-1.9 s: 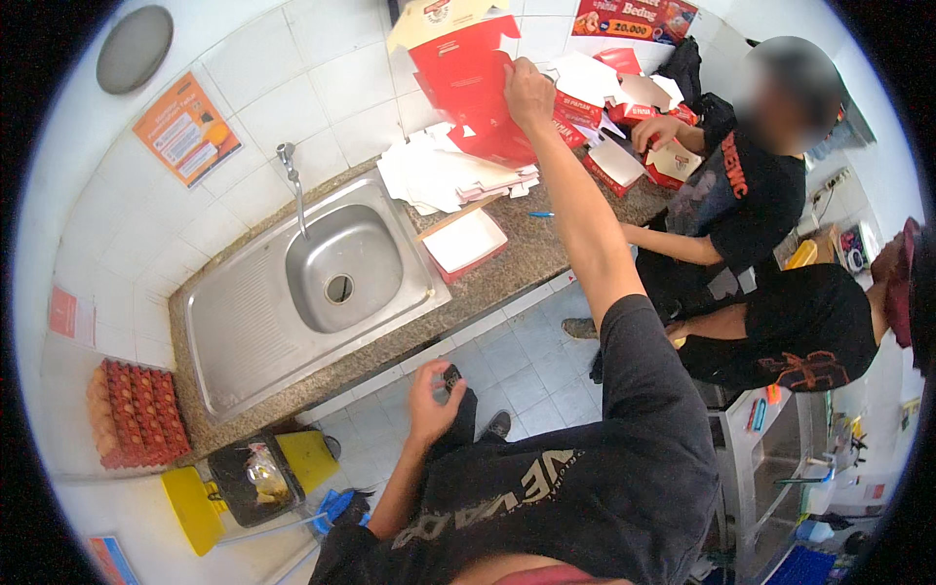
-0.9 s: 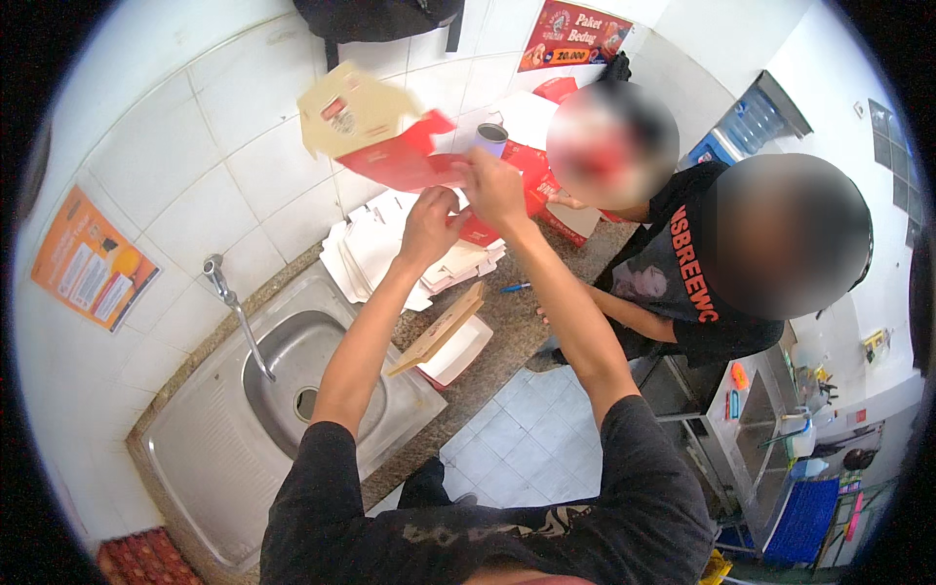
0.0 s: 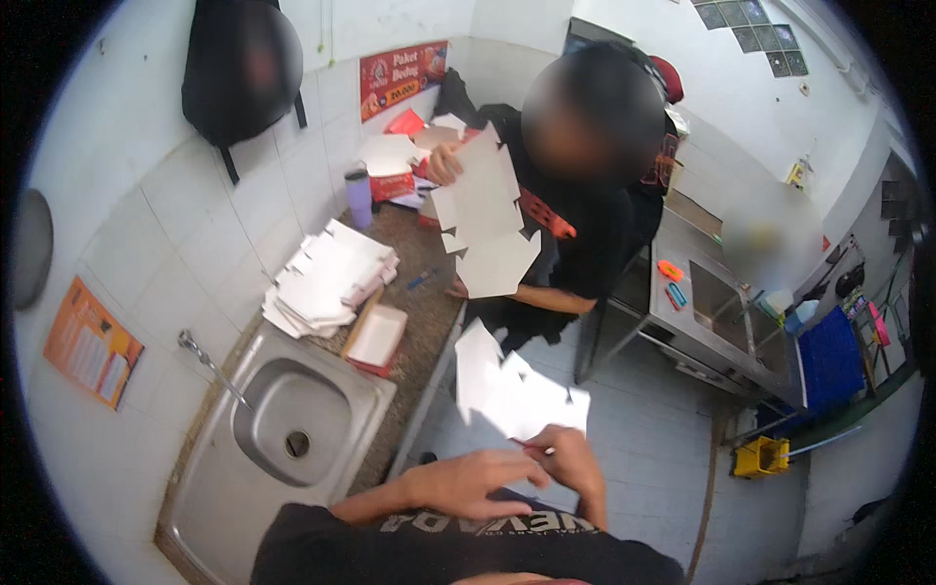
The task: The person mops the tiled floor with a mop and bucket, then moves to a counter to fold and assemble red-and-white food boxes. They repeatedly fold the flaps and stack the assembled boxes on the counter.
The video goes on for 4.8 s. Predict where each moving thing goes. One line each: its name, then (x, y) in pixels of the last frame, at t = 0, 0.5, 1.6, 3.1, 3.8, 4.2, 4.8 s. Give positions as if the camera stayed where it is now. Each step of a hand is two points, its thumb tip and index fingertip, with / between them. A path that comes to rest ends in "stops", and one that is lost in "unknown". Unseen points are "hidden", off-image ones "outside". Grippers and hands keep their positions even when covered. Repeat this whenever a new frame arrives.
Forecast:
red-and-white cardboard food box: (519, 398) (462, 553) (453, 562) (476, 535) (475, 543) (510, 568) (550, 578)
left hand: (524, 514)/(543, 479) (482, 579)/(489, 565) (470, 559)/(478, 554) (457, 515)/(455, 500) (469, 541)/(468, 532) (510, 571)/(511, 555) (554, 575)/(558, 564)
right hand: (530, 453)/(533, 444) (491, 584)/(494, 566) (474, 578)/(479, 564) (500, 555)/(501, 548) (497, 570)/(497, 564) (530, 578)/(528, 570) (566, 580)/(564, 572)

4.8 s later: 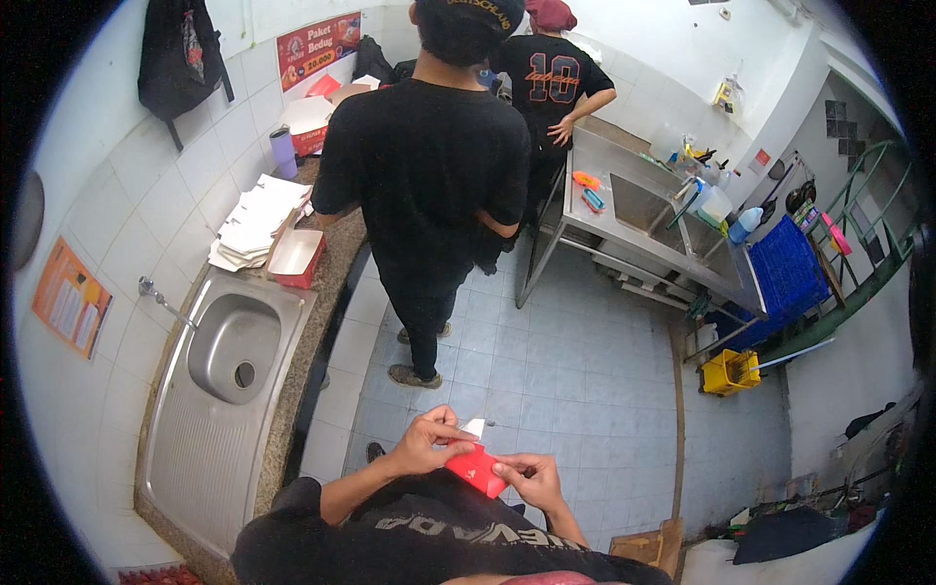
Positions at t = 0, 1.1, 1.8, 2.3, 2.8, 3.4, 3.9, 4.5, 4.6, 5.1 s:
red-and-white cardboard food box: (474, 462) (439, 421) (451, 393) (493, 415) (449, 402) (506, 440) (586, 473) (642, 496) (646, 497) (693, 473)
left hand: (472, 453)/(474, 440) (439, 449)/(403, 422) (399, 392)/(425, 389) (423, 412)/(457, 412) (381, 402)/(395, 398) (491, 434)/(483, 439) (580, 472)/(581, 477) (633, 494)/(630, 502) (641, 494)/(639, 505) (692, 474)/(710, 467)
right hand: (495, 468)/(493, 460) (506, 382)/(504, 367) (479, 432)/(474, 431) (546, 429)/(538, 420) (514, 406)/(496, 417) (531, 450)/(517, 463) (585, 498)/(586, 503) (638, 516)/(647, 510) (640, 516)/(650, 509) (683, 488)/(680, 483)

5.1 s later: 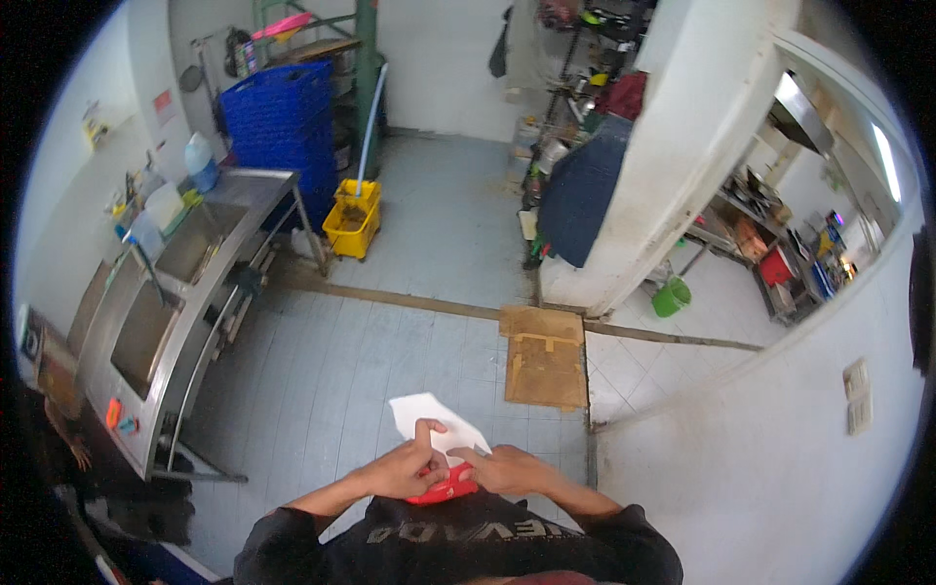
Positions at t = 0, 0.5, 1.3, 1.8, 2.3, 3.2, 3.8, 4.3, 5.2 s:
red-and-white cardboard food box: (442, 461) (408, 450) (420, 463) (452, 400) (480, 356) (446, 348) (450, 452) (452, 509) outside
left hand: (442, 476)/(441, 438) (377, 471)/(367, 455) (407, 498)/(407, 479) (437, 398)/(431, 387) (477, 353)/(479, 346) (438, 340)/(457, 346) (463, 434)/(472, 441) (451, 502)/(469, 510) outside
right hand: (460, 480)/(453, 464) (441, 457)/(453, 456) (427, 476)/(441, 483) (458, 415)/(462, 429) (474, 372)/(475, 386) (435, 354)/(420, 373) (434, 460)/(426, 469) (435, 518)/(448, 534) outside

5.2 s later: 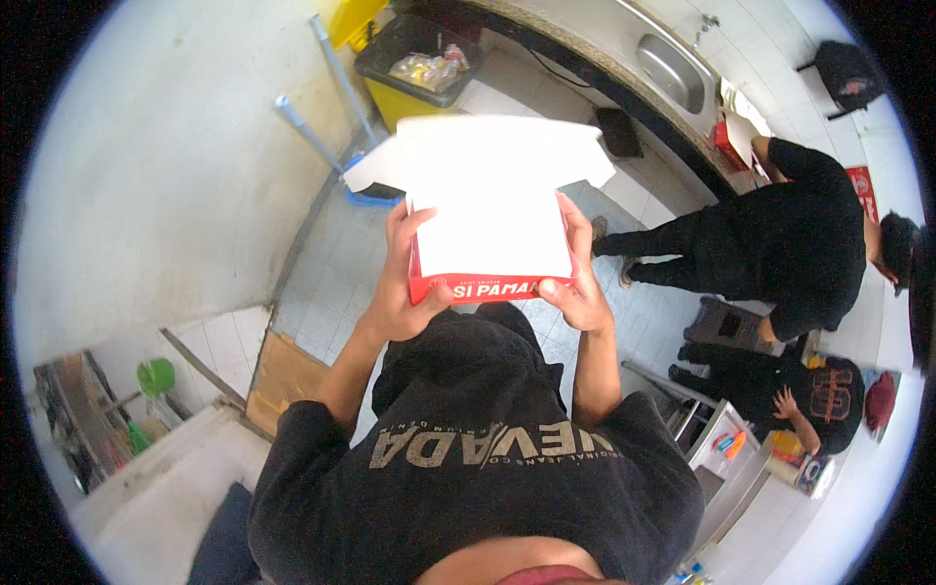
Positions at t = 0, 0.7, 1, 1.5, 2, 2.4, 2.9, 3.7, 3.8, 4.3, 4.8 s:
red-and-white cardboard food box: (488, 227) (615, 157) (607, 156) (609, 152) (629, 111) (626, 78) (644, 78) (672, 128) (680, 138) (741, 174) (738, 162)
left hand: (458, 294)/(430, 212) (567, 201)/(549, 100) (555, 121)/(562, 122) (577, 118)/(570, 113) (603, 79)/(595, 85) (601, 46)/(598, 60) (634, 44)/(628, 48) (663, 93)/(653, 96) (666, 103)/(658, 106) (738, 138)/(729, 133) (735, 140)/(721, 137)
right hand: (536, 280)/(560, 200) (679, 206)/(671, 163) (667, 181)/(641, 167) (649, 164)/(641, 160) (663, 132)/(657, 131) (666, 97)/(653, 94) (671, 95)/(663, 97) (695, 149)/(687, 151) (704, 160)/(695, 161) (757, 201)/(748, 198) (756, 181)/(750, 178)

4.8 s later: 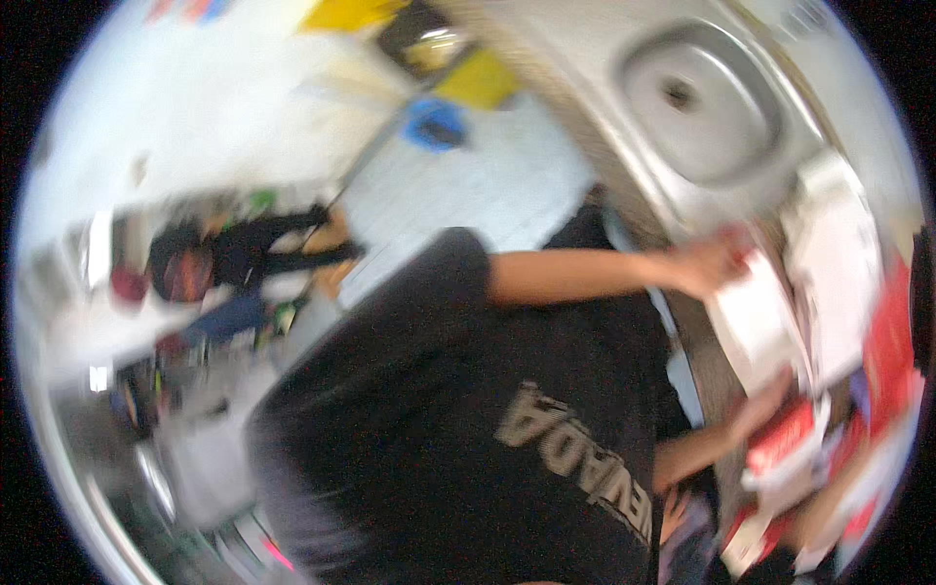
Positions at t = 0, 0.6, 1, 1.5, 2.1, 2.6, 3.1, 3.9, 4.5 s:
red-and-white cardboard food box: (758, 319) (759, 299) (764, 291) (765, 271) (765, 268) (764, 266) (760, 259) (756, 273) (756, 269)
left hand: (746, 278)/(741, 256) (745, 233)/(738, 236) (749, 228)/(747, 227) (751, 218)/(749, 216) (747, 216)/(749, 213) (747, 219)/(752, 206) (750, 214)/(744, 204) (753, 227)/(744, 216) (750, 212)/(734, 199)
right hand: (776, 373)/(785, 359) (796, 340)/(794, 326) (797, 330)/(792, 314) (793, 314)/(789, 295) (796, 314)/(795, 293) (785, 299)/(782, 283) (789, 273)/(788, 265) (775, 300)/(774, 305) (772, 296)/(768, 301)

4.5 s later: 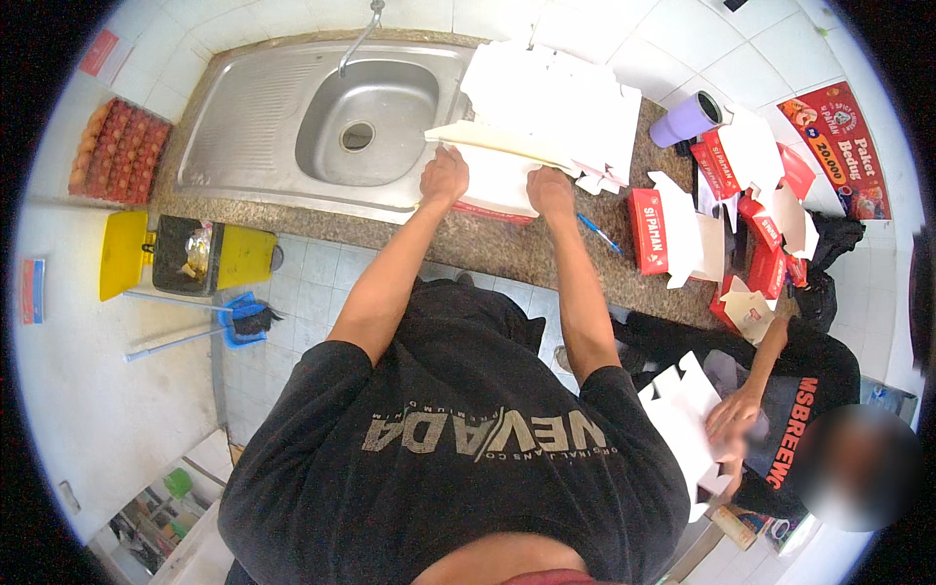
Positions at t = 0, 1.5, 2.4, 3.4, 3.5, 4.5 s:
red-and-white cardboard food box: (553, 99) (562, 93) (288, 350) (251, 350) (252, 352) (262, 323)
left hand: (455, 149)/(444, 155) (392, 270)/(402, 277) (317, 364)/(315, 332) (287, 352)/(286, 331) (287, 354)/(286, 333) (246, 316)/(242, 302)
right hand: (534, 178)/(537, 185) (614, 97)/(612, 92) (326, 352)/(327, 342) (289, 340)/(290, 326) (290, 343)/(292, 330) (302, 322)/(302, 311)

